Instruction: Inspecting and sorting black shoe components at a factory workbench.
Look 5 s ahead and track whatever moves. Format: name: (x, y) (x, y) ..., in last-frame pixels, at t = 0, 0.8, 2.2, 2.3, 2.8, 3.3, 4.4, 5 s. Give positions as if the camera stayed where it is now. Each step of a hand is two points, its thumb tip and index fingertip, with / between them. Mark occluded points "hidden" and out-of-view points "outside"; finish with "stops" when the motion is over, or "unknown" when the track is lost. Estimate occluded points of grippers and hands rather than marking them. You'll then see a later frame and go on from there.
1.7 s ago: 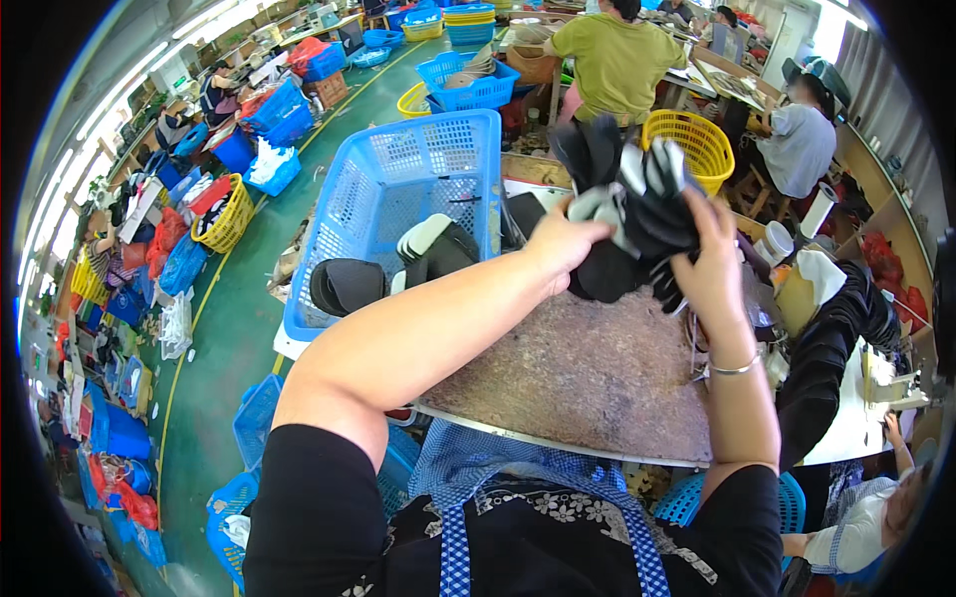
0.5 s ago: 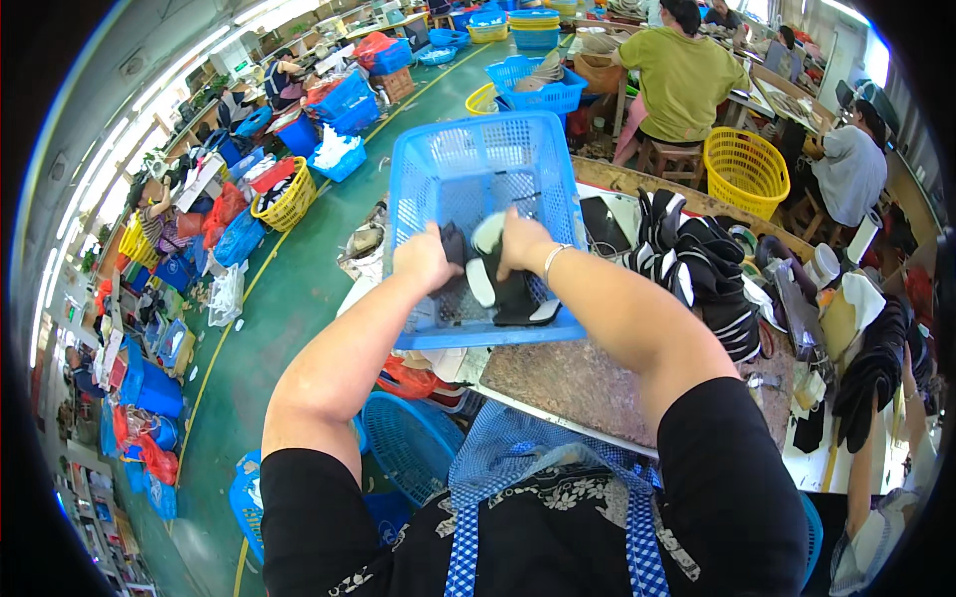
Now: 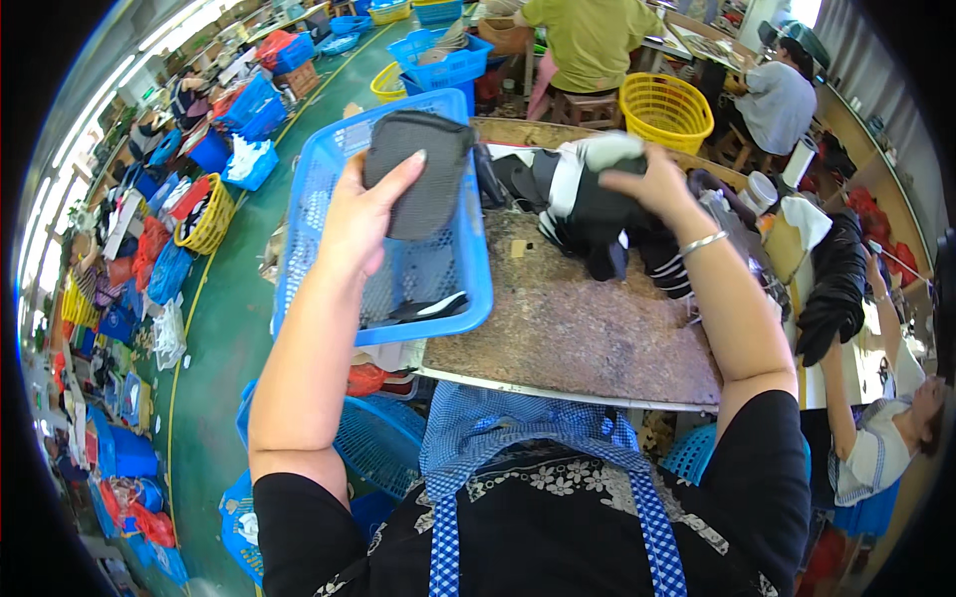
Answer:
neat stack of black and white shoe tongues: (418, 172) (532, 221) (492, 259) stops
black shoe tongue with logo: (430, 307) (430, 307) (597, 344) (593, 342) (581, 373) (575, 381) (567, 395) (569, 392)
left hand: (433, 160)/(414, 149) (351, 252)/(296, 229) (577, 388)/(590, 364) (585, 382)/(589, 364) (586, 376)/(585, 373) (552, 340)/(555, 342) (559, 354)/(560, 354) (558, 344)/(557, 342)
right hand: (610, 174)/(631, 145) (528, 258)/(524, 229) (618, 307)/(594, 302) (624, 338)/(597, 318) (586, 371)/(580, 346) (588, 377)/(575, 368) (576, 396)/(564, 386) (573, 401)/(563, 383)

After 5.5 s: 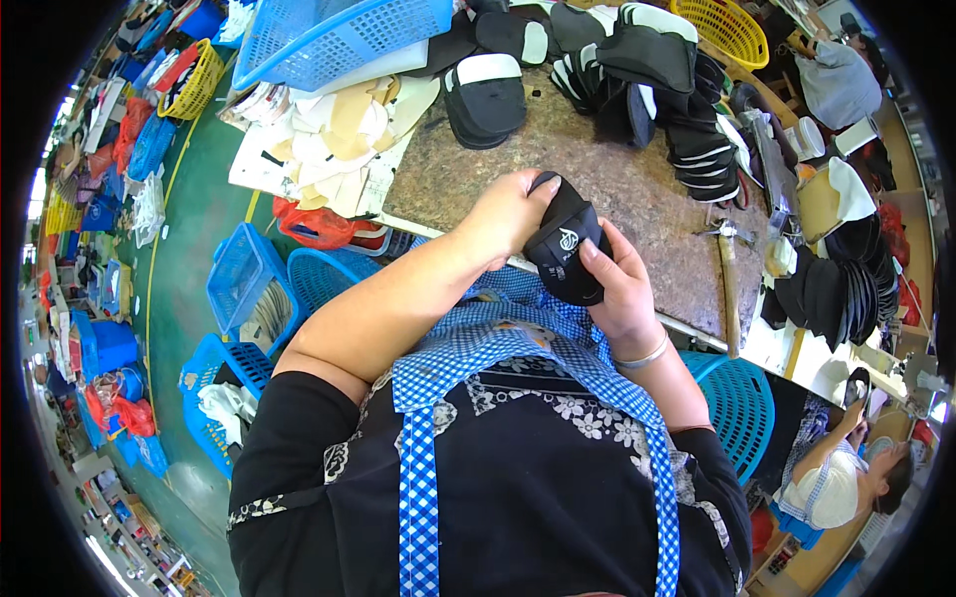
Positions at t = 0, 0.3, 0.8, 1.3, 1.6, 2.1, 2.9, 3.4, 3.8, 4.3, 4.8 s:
black shoe tongue with logo: (568, 243) (558, 255) (590, 243) (579, 264) (580, 256) (572, 250) (573, 245) (574, 235) (564, 170) stops
black shoe tongue with logo: hidden hidden hidden hidden hidden hidden hidden hidden hidden (487, 91) (457, 86)
left hand: (558, 180)/(562, 194) (573, 172)/(558, 180) (560, 208)/(568, 175) (551, 262)/(563, 219) (557, 261)/(564, 232) (566, 246)/(565, 223) (555, 235)/(540, 230) (547, 227)/(533, 219) (517, 124)/(492, 89) (475, 99)/(454, 74) (476, 111)/(458, 94)
right hand: (584, 242)/(574, 228) (574, 239)/(544, 231) (619, 227)/(590, 202) (598, 263)/(612, 214) (593, 259)/(585, 230) (582, 251)/(576, 222) (605, 224)/(598, 222) (608, 215)/(596, 210) (601, 218)/(632, 183) (576, 232)/(593, 204) (562, 230)/(600, 175)

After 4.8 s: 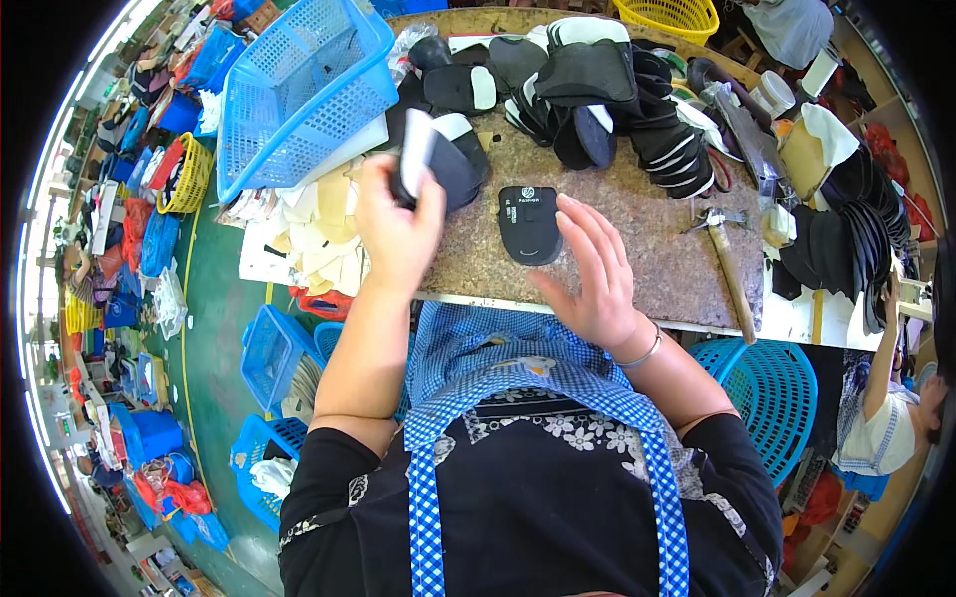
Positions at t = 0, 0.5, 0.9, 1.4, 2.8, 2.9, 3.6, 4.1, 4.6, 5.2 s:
black shoe tongue with logo: (414, 161) (544, 276) (532, 282) (530, 299) (549, 278) (548, 286) (542, 298) (556, 275) (534, 309) (539, 298)
left hand: (438, 180)/(416, 168) (527, 278)/(546, 267) (498, 228)/(503, 233) (507, 231)/(517, 238) (533, 210)/(547, 220) (538, 211)/(548, 225) (535, 206)/(536, 220) (513, 221)/(517, 198) (514, 301)/(516, 263) (504, 293)/(509, 270)
right hand: (543, 273)/(561, 216) (547, 294)/(536, 241) (553, 279)/(531, 266) (529, 322)/(514, 310) (575, 263)/(533, 260) (577, 268)/(532, 268) (578, 343)/(523, 285) (597, 264)/(551, 241) (563, 281)/(557, 247) (571, 248)/(546, 244)

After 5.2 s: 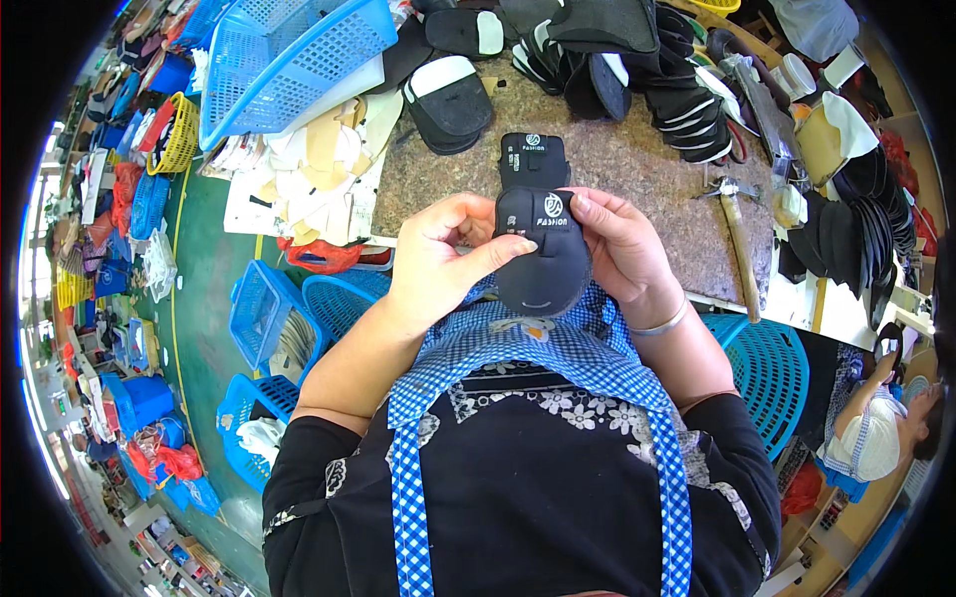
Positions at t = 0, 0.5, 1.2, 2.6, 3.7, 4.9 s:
black shoe tongue with logo: (541, 251) (526, 247) (523, 238) (547, 252) (539, 265) (512, 180)
left hand: (503, 242)/(509, 218) (482, 204)/(504, 202) (478, 224)/(472, 212) (497, 249)/(513, 226) (516, 249)/(503, 234) (449, 106)/(436, 95)
right hand: (579, 199)/(550, 194) (556, 200)/(523, 207) (548, 216)/(542, 205) (560, 254)/(554, 240) (545, 240)/(540, 222) (603, 190)/(618, 169)

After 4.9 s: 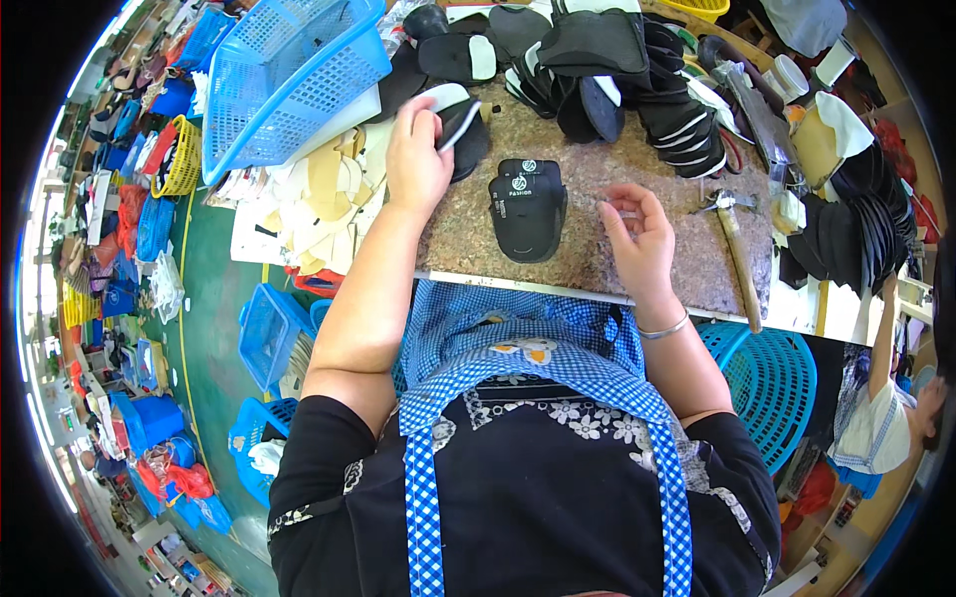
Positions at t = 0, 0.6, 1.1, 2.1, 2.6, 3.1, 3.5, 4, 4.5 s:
black shoe tongue with logo: (453, 116) (537, 236) (524, 264) (506, 292) (523, 277) (528, 259) (531, 288) (545, 258) (522, 268)
left hand: (446, 135)/(433, 125) (522, 245)/(531, 230) (486, 209)/(488, 203) (487, 224)/(488, 218) (495, 198)/(490, 201) (512, 192)/(505, 198) (525, 186)/(518, 196) (525, 197)/(527, 198) (504, 250)/(503, 214)
right hand: (600, 213)/(614, 191) (550, 260)/(546, 186) (568, 275)/(537, 273) (531, 285)/(496, 290) (520, 300)/(518, 269) (547, 272)/(538, 248) (564, 242)/(503, 254) (576, 222)/(524, 224) (569, 246)/(558, 232)

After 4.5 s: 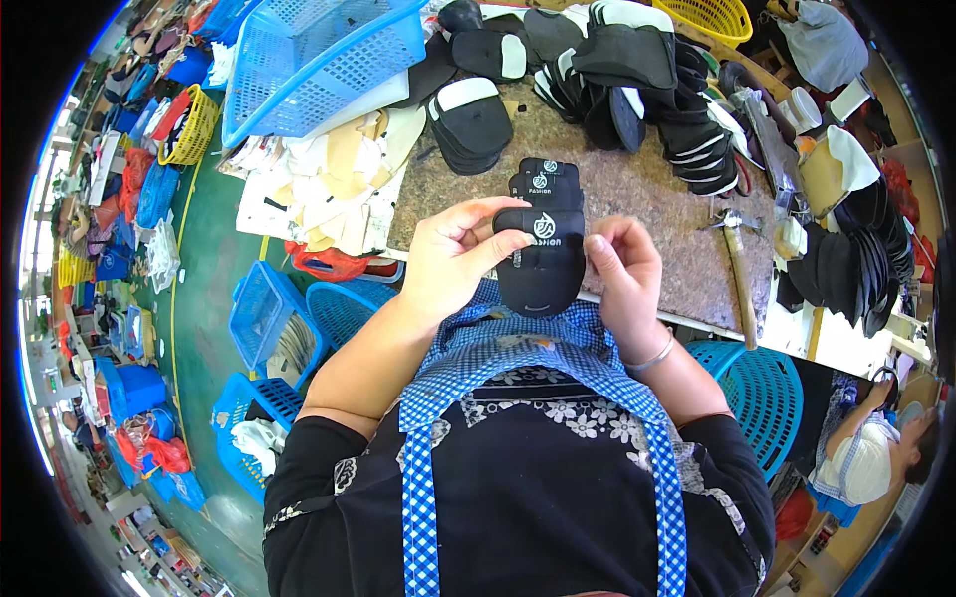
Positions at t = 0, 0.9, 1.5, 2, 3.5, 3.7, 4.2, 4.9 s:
black shoe tongue with logo: (539, 261) (551, 230) (539, 265) (540, 270) (577, 182) stops
black shoe tongue with logo: hidden hidden hidden hidden (551, 224) (545, 251) (546, 249) (534, 280)
left hand: (521, 242)/(523, 208) (544, 295)/(529, 221) (520, 254)/(530, 234) (509, 243)/(520, 241) (540, 281)/(545, 237) (532, 278)/(529, 255) (518, 232)/(513, 223) (507, 212)/(506, 209)
right hand: (584, 245)/(574, 231) (590, 201)/(553, 202) (582, 225)/(561, 221) (561, 228)/(544, 220) (521, 264)/(547, 177) (542, 263)/(531, 192) (554, 245)/(536, 220) (531, 298)/(518, 278)

